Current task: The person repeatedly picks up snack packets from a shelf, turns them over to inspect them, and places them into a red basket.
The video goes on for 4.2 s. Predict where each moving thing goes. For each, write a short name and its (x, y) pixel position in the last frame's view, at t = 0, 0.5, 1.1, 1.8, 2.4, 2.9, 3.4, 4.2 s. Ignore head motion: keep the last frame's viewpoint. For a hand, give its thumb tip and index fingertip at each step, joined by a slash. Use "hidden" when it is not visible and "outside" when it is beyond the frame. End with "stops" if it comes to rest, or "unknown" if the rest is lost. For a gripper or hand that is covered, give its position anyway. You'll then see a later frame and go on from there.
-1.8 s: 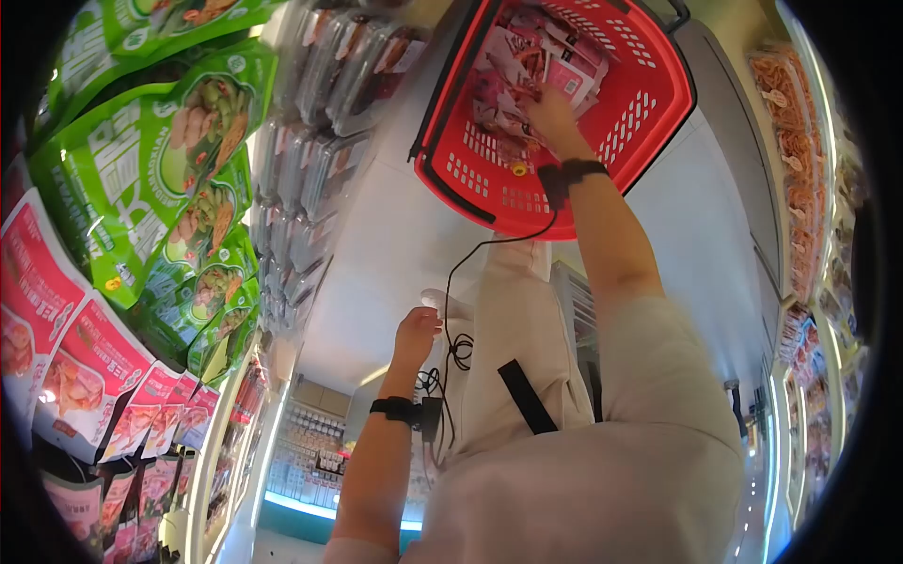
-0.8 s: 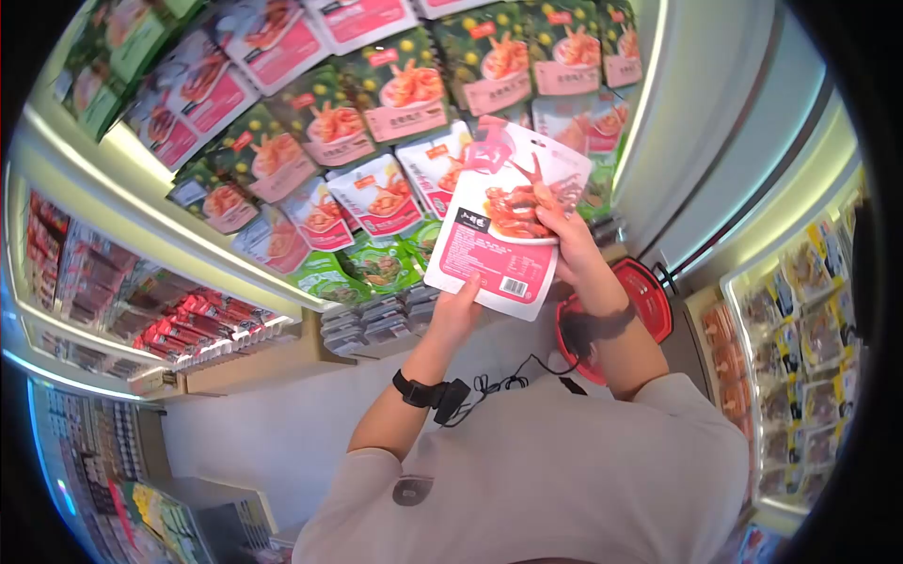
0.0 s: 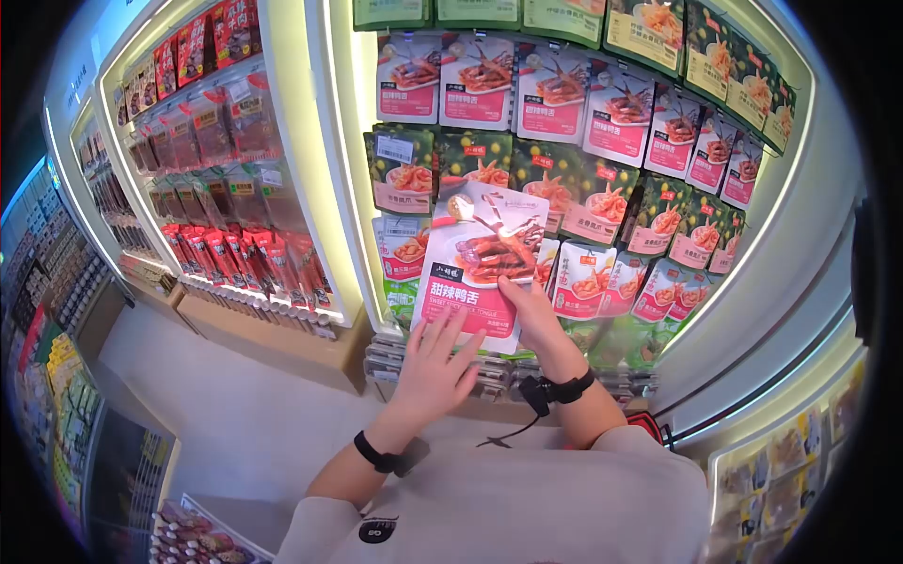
pink and white duck tongue snack packet: (480, 265) (393, 102) (393, 83) (393, 85) (412, 82) stops
left hand: (471, 367)/(481, 334) (312, 307)/(306, 277) (314, 280)/(310, 255) (319, 278)/(316, 255) (318, 281)/(315, 257) (317, 291)/(315, 266) (291, 352)/(289, 351) (414, 437)/(413, 439)
right hand: (504, 274)/(495, 269) (409, 104)/(406, 107) (403, 82)/(403, 86) (403, 83)/(403, 86) (419, 84)/(422, 87) (424, 101)/(434, 98) (486, 188)/(478, 187) (577, 527)/(572, 532)

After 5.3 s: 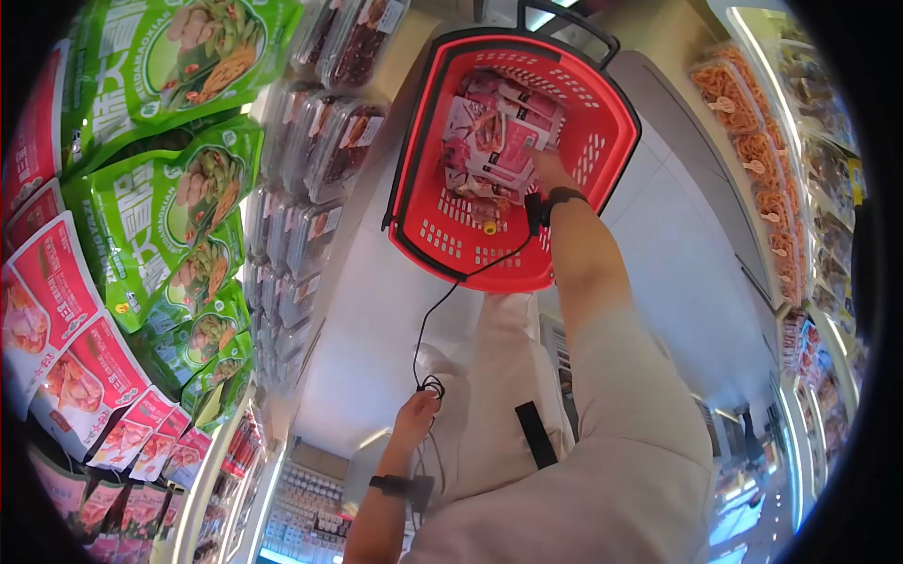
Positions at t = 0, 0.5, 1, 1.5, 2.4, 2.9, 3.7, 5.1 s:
pink and white duck tongue snack packet: (497, 141) (496, 153) (322, 556) outside outside outside hidden hidden
left hand: (433, 401)/(435, 394) (434, 391)/(437, 383) (326, 432)/(358, 405) outside outside outside unknown
right hand: (524, 152)/(530, 154) (519, 173)/(526, 177) (508, 471)/(482, 424) outside outside outside unknown

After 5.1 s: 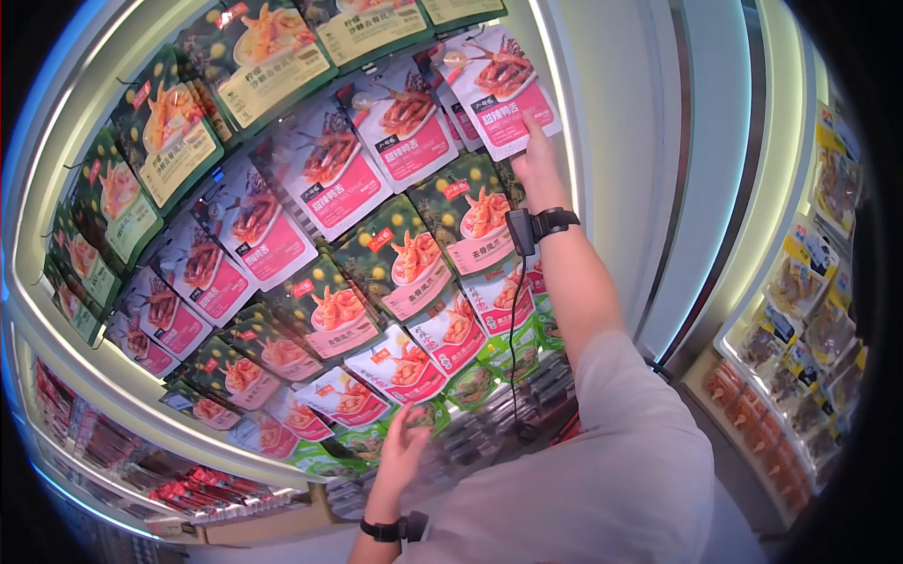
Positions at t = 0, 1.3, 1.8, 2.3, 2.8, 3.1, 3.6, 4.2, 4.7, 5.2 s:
pink and white duck tongue snack packet: (499, 89) (475, 85) stops
pink and white duck tongue snack packet: hidden hidden (612, 432) (604, 433) (610, 431) (614, 428) (482, 405) (482, 398) (428, 389) (352, 431)
left hand: (426, 435)/(409, 406) (380, 474)/(379, 454) (465, 456)/(465, 458) (554, 478)/(552, 480) (542, 477)/(539, 483) (538, 465)/(539, 468) (482, 439)/(480, 414) (472, 424)/(479, 389) (419, 431)/(413, 400) (330, 477)/(329, 449)
right hand: (525, 113)/(524, 108) (577, 378)/(574, 376) (626, 488)/(621, 492) (612, 450)/(615, 453) (612, 445)/(615, 451) (621, 441)/(619, 445) (539, 433)/(535, 423) (527, 421)/(520, 403) (523, 422)/(507, 377) (402, 481)/(393, 448)

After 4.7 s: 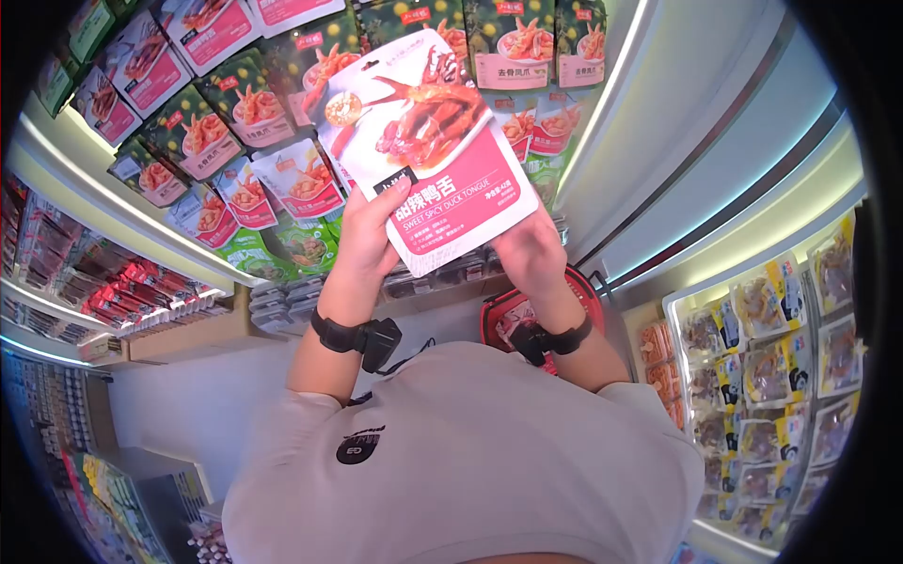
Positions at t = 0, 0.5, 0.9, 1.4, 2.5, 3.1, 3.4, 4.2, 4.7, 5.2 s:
pink and white duck tongue snack packet: (423, 151) (306, 179) (234, 200) (196, 237) (265, 163) outside outside outside outside outside
left hand: (406, 182)/(408, 149) (276, 219)/(286, 186) (204, 233)/(214, 208) (165, 257)/(179, 238) (254, 204)/(264, 160) (479, 256)/(457, 127) (459, 278)/(449, 185) (447, 268)/(432, 189) (436, 267)/(418, 190) (413, 273)/(401, 200)
right hand: (521, 219)/(512, 172) (361, 244)/(362, 202) (291, 264)/(280, 226) (243, 303)/(242, 262) (349, 218)/(359, 201) (539, 64)/(543, 48) outside outside outside outside

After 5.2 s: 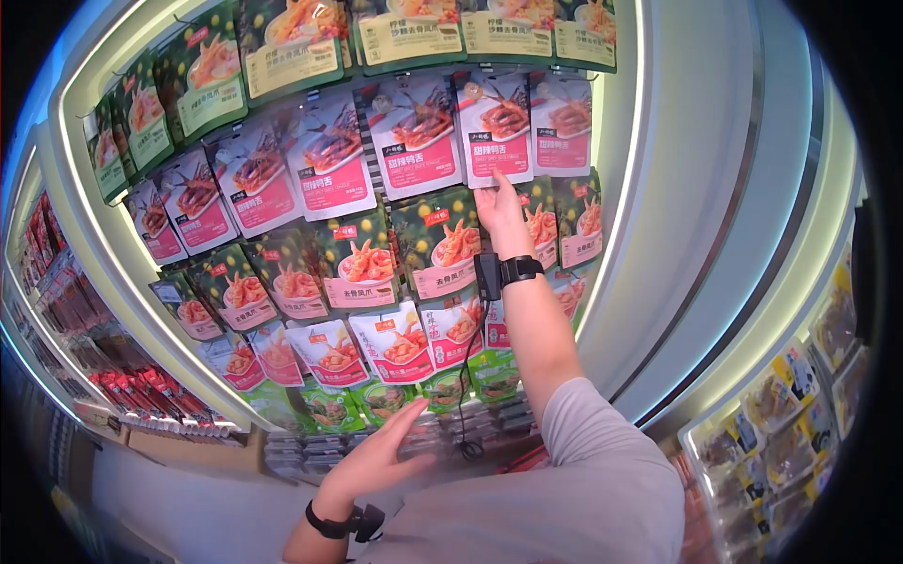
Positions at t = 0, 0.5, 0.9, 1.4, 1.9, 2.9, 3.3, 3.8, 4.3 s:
pink and white duck tongue snack packet: hidden hidden hidden (560, 474) (543, 485) (422, 398) (283, 393) (291, 389) (373, 360)
left hand: (433, 462)/(424, 403) (391, 475)/(399, 423) (378, 419)/(386, 414) (421, 494)/(415, 497) (451, 511)/(446, 515) (401, 413)/(407, 393) (231, 440)/(231, 412) (226, 421)/(239, 403) (347, 419)/(351, 382)
right hand: (496, 169)/(489, 166) (499, 218)/(491, 217) (535, 434)/(528, 436) (555, 515)/(550, 516) (551, 497)/(553, 502) (455, 451)/(450, 435) (316, 473)/(311, 447) (323, 469)/(324, 438) (420, 423)/(419, 399)

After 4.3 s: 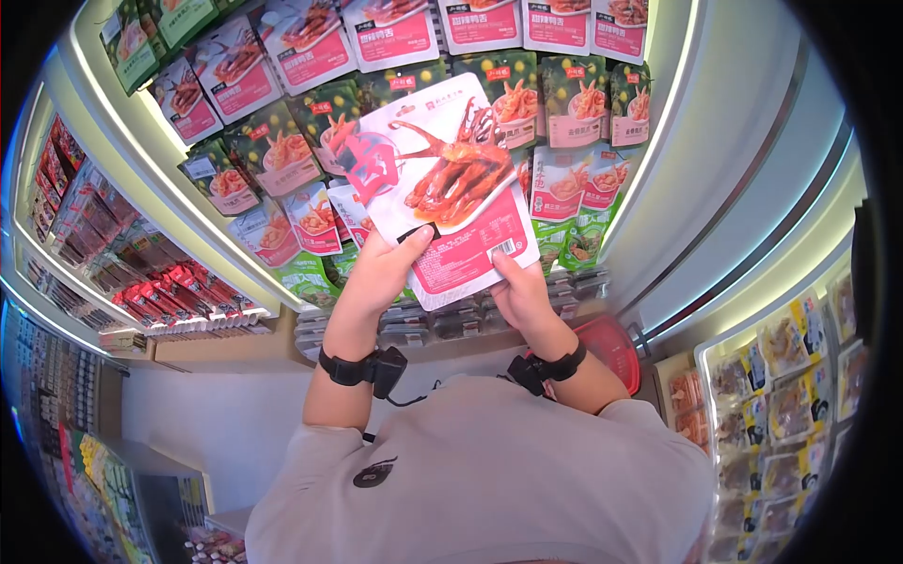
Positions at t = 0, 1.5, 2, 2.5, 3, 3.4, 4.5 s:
pink and white duck tongue snack packet: (444, 190) (393, 165) (490, 11) (493, 2) outside outside outside
left hand: (431, 234)/(432, 199) (369, 200)/(377, 185) (389, 225)/(407, 210) (432, 239)/(446, 220) (466, 252)/(476, 232) (471, 263)/(478, 242) (473, 261)/(477, 249)
right hand: (497, 252)/(494, 228) (437, 199)/(440, 180) (521, 49)/(521, 40) (524, 34)/(525, 28) (541, 33)/(542, 31) outside (599, 100)/(592, 96)

